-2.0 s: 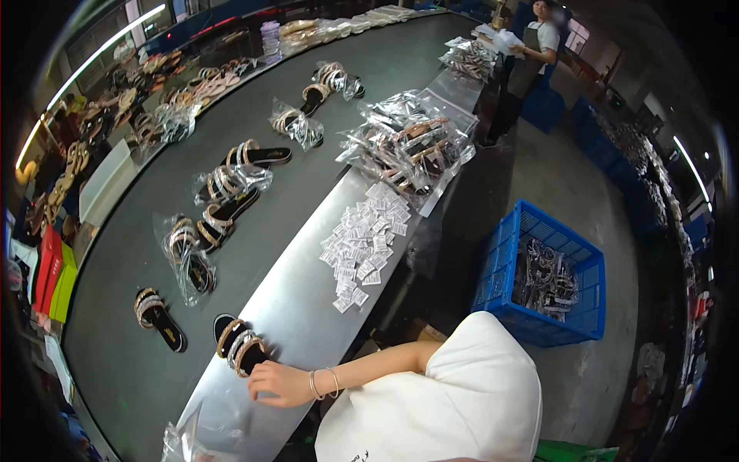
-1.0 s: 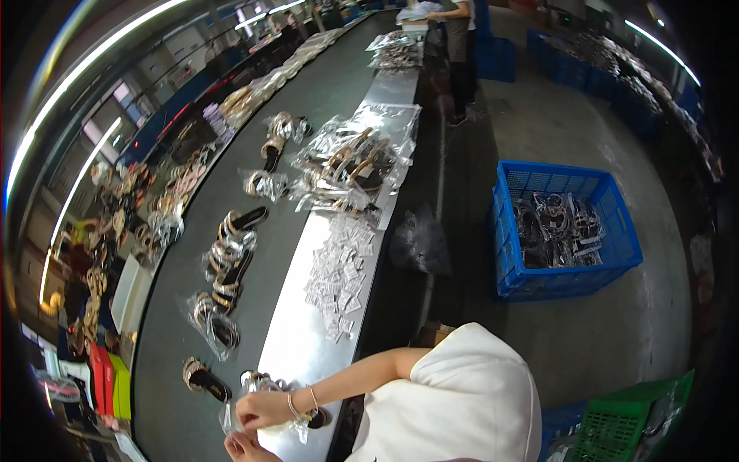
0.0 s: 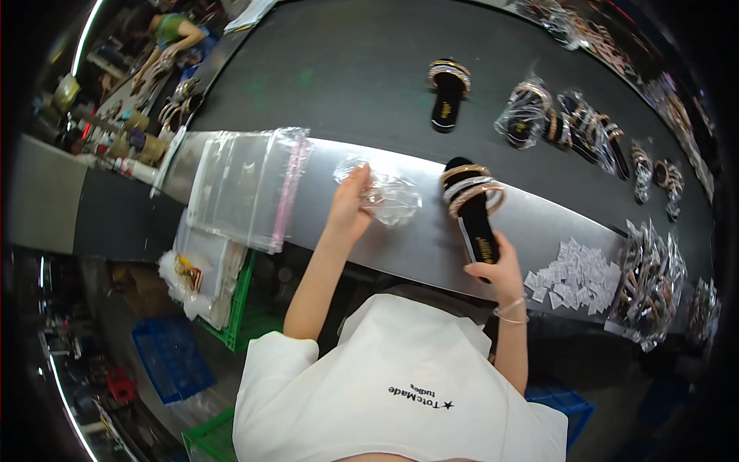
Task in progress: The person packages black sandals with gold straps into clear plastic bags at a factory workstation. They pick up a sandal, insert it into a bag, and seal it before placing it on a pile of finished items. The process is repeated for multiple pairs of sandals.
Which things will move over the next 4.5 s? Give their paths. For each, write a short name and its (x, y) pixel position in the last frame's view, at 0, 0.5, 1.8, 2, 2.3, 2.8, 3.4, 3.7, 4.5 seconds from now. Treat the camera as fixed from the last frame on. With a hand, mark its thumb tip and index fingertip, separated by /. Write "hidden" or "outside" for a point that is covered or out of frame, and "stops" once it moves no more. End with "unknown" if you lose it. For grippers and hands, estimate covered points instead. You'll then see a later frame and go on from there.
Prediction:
black sandal with gold straps: (472, 214) (427, 213) (441, 69) (450, 89) stops
black sandal with gold straps: hidden (299, 41) (299, 41) (299, 41) (299, 41) (299, 41) (305, 47) (329, 52) (471, 196)
black sandal with gold straps: hidden (318, 35) (318, 35) (318, 35) (318, 35) (318, 35) (328, 40) (356, 43) (388, 91)
small clear plastic bag: (381, 194) (385, 192) (440, 75) (448, 97) stops
small clear plastic bag: hidden hidden (408, 174) (388, 175) (378, 152) (276, 24) (264, 67) (279, 65) (391, 190)
left hand: (358, 167)/(368, 172) (388, 174)/(392, 176) (372, 158)/(378, 149) (355, 154)/(356, 145) (354, 141)/(362, 147) (258, 26)/(258, 21) (309, 65)/(291, 66) (324, 72)/(308, 65) (413, 216)/(406, 193)
right hand: (465, 270)/(479, 237) (466, 253)/(458, 217) (447, 99)/(463, 84) (429, 126)/(438, 112) (393, 153)/(403, 149) (434, 197)/(439, 195) (427, 204)/(431, 201) (426, 199)/(430, 199) (456, 213)/(456, 204)

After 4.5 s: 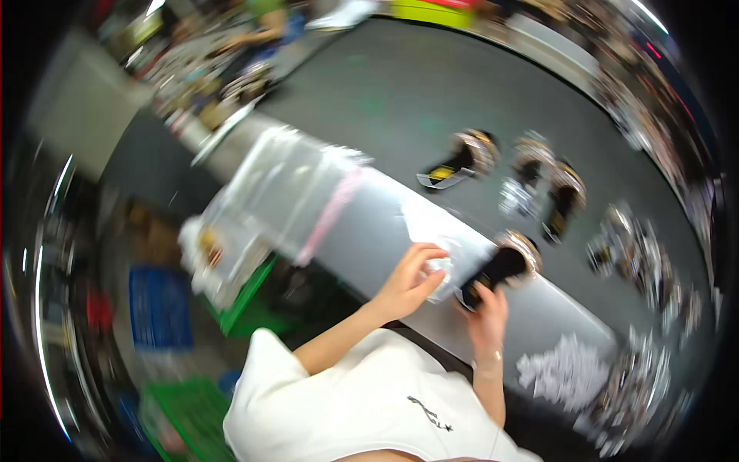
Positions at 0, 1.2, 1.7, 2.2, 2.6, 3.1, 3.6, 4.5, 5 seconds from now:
black sandal with gold straps: (499, 270) (451, 284) (467, 235) (481, 187) (488, 191) (496, 185) (511, 277) (419, 239) (350, 231)
black sandal with gold straps: (458, 162) (458, 162) (458, 162) (484, 198) (504, 189) (495, 199) (546, 292) (431, 218) (353, 219)
small clear plastic bag: (432, 248) (446, 240) (461, 244) (478, 185) (483, 189) (492, 182) (488, 272) (415, 270) (361, 246)
small white desiccant packet: hidden hidden hidden hidden hidden (564, 372) (527, 330) (422, 267) (375, 227)
left hand: (443, 279)/(444, 255) (443, 279)/(453, 277) (419, 249)/(442, 220) (478, 186)/(479, 174) (492, 190)/(490, 184) (493, 185)/(494, 186) (491, 282)/(502, 260) (401, 237)/(408, 225) (321, 192)/(323, 184)
right hand: (482, 284)/(484, 275) (465, 317)/(470, 302) (455, 288)/(467, 259) (523, 372)/(543, 375) (526, 354)/(536, 354) (555, 365)/(554, 370) (523, 324)/(518, 318) (420, 269)/(434, 251) (376, 230)/(399, 223)

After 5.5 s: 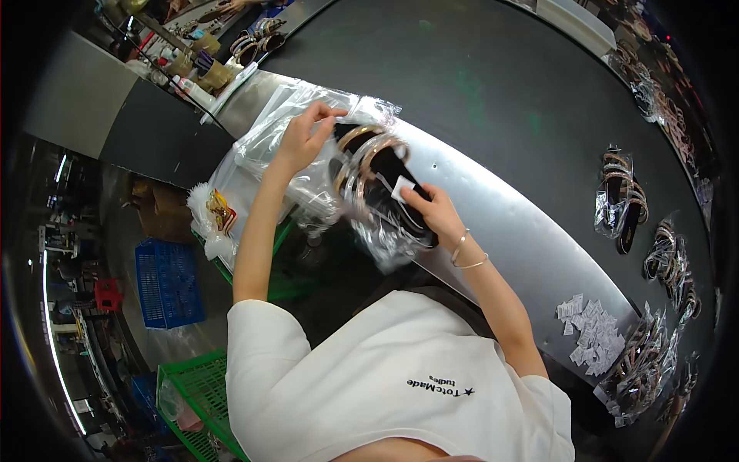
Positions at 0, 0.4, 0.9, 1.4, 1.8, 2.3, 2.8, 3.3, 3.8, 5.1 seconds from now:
black sandal with gold straps: (372, 202) (428, 192) (527, 152) (540, 225) (542, 223) (542, 223) (542, 223) (547, 245) (634, 295) hidden
black sandal with gold straps: (387, 176) (445, 164) (591, 156) (570, 233) (576, 243) (576, 243) (576, 243) (587, 273) (654, 330) hidden
small clear plastic bag: (375, 222) (427, 219) (508, 161) (515, 224) (502, 225) (502, 225) (502, 225) (495, 234) (578, 260) hidden
large clear bag with white header: (314, 144) (431, 119) (527, 133) (521, 219) (527, 216) (516, 227) (512, 223) (508, 235) (587, 245) hidden
small white desiccant packet: (403, 189) (452, 180) (565, 184) (559, 235) (560, 217) (560, 217) (560, 217) (548, 240) hidden hidden
left hand: (331, 118)/(335, 119) (445, 162)/(448, 156) (489, 271)/(500, 245) (501, 263)/(503, 252) (472, 245)/(474, 260) (458, 254)/(462, 266) (431, 263)/(437, 271) (426, 258)/(429, 258) (522, 311)/(528, 285) (326, 115)/(320, 93)
right hand: (402, 189)/(403, 197) (449, 180)/(449, 180) (564, 183)/(556, 185) (520, 258)/(558, 236) (486, 270)/(499, 264) (484, 312)/(497, 310) (507, 396)/(510, 391) (529, 325)/(530, 319) (582, 338)/(588, 329) (563, 311)/(578, 303)

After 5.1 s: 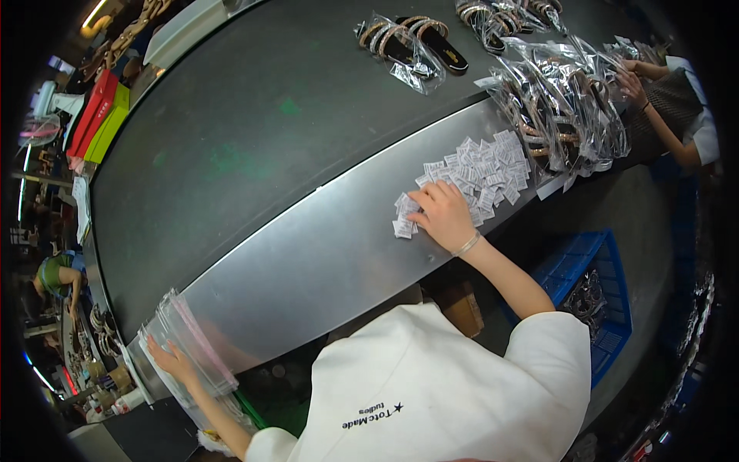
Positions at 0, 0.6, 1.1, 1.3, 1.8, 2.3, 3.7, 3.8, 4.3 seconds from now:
black sandal with gold straps: (396, 51) (396, 51) (302, 114) (263, 176) (278, 307) (249, 332) (237, 338) (235, 313) (204, 268)
black sandal with gold straps: (434, 44) (435, 35) (338, 81) (293, 145) (308, 247) (293, 265) (224, 324) (221, 295) (208, 243)
small clear plastic bag: (403, 59) (403, 59) (309, 119) (269, 183) (286, 310) (259, 333) (249, 341) (247, 318) (209, 277)
large clear bag with white header: (185, 352) (185, 352) (185, 352) (185, 352) (185, 352) (185, 352) (175, 354) (172, 317) (164, 249)
small white desiccant packet: (416, 206) (432, 46) hidden hidden hidden (319, 278) (230, 312) (229, 287) (238, 237)
left hand: (166, 341)/(149, 336) (302, 292)/(273, 271) (301, 291)/(272, 269) (282, 287)/(257, 270) (234, 316)/(246, 291) (240, 337)/(229, 327) (174, 340)/(175, 335) (177, 327)/(175, 321) (260, 309)/(258, 313)
right hand: (412, 219)/(413, 197) (429, 48)/(439, 49) (299, 107)/(309, 101) (250, 168)/(260, 161) (323, 286)/(330, 274) (320, 281)/(319, 266) (230, 316)/(245, 311) (235, 296)/(250, 295) (243, 248)/(251, 242)

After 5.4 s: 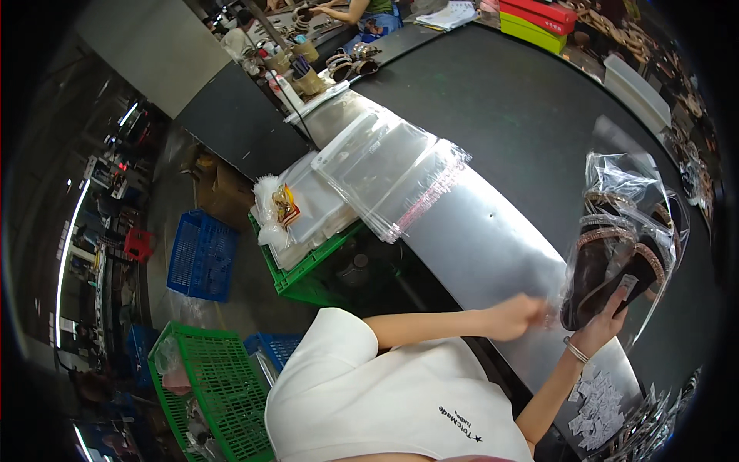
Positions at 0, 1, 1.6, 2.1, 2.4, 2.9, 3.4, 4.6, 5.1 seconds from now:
black sandal with gold straps: (600, 263) (560, 275) (562, 283) (560, 267) (559, 270) (550, 272) stops
black sandal with gold straps: (641, 263) (588, 288) (593, 289) (591, 287) (592, 285) (582, 298) stops
small clear plastic bag: (596, 273) (557, 283) (559, 291) (557, 274) (556, 277) (545, 281) stops
large clear bag with white header: (620, 237) (565, 274) (563, 277) (573, 273) (573, 272) (566, 275) (559, 292) (554, 292) (563, 286)
left hand: (540, 324)/(556, 302) (524, 335)/(523, 316) (516, 344)/(519, 324) (531, 321)/(535, 294) (527, 313)/(534, 295) (507, 310)/(507, 323) (496, 296)/(500, 309) (487, 303)/(490, 317) (483, 313)/(500, 318)
right hand: (621, 290)/(617, 282) (553, 347)/(578, 336) (551, 354)/(576, 345) (556, 329)/(580, 316) (566, 325)/(574, 319) (502, 325)/(512, 319) (466, 362)/(478, 360) (468, 361)/(479, 358) (551, 394)/(561, 376)

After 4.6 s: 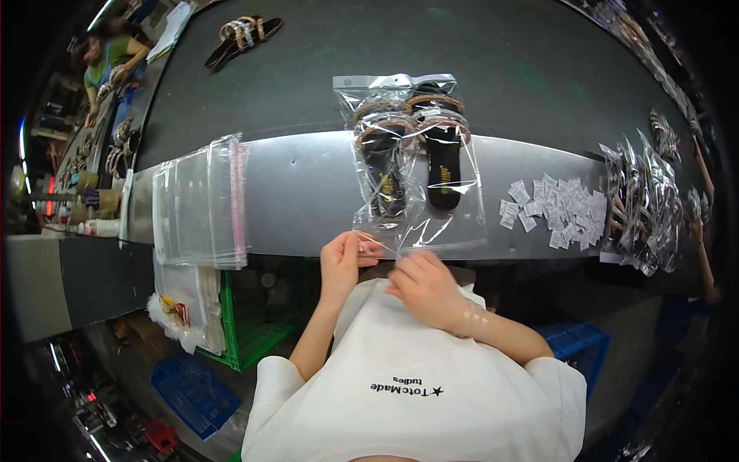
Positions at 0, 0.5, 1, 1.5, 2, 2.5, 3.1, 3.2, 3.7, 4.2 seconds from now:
black sandal with gold straps: (385, 156) (385, 156) (363, 242) (498, 185) (673, 199) hidden hidden hidden hidden hidden
black sandal with gold straps: (442, 147) (442, 147) (414, 240) (529, 187) (678, 209) hidden hidden hidden hidden hidden
small clear plastic bag: (386, 169) (386, 169) (361, 253) (498, 188) (672, 200) hidden hidden hidden hidden hidden
large clear bag with white header: (411, 164) (414, 152) (386, 234) (506, 185) (676, 201) hidden hidden hidden hidden hidden
black sandal with gold straps: (233, 43) (233, 43) (233, 43) (233, 43) (233, 43) (233, 43) (265, 34) (262, 36) (306, 76) (326, 139)
black sandal with gold straps: (256, 33) (256, 33) (256, 33) (256, 33) (256, 33) (256, 33) (256, 33) (256, 33) (361, 69) (341, 97)
left hand: (358, 233)/(375, 239) (362, 245)/(379, 236) (344, 285)/(350, 283) (491, 223)/(503, 172) (328, 183)/(327, 165) (303, 129)/(300, 116) (263, 53)/(237, 53) (259, 54)/(235, 55) (319, 93)/(285, 106) (192, 262)/(189, 261)
right hand: (393, 293)/(398, 282) (502, 245)/(494, 225) (430, 274)/(431, 265) (550, 200)/(574, 161) (675, 224)/(679, 233) (695, 210)/(697, 212) (457, 222)/(459, 213) (457, 218)/(459, 213) (463, 200)/(461, 194) (337, 191)/(322, 167)

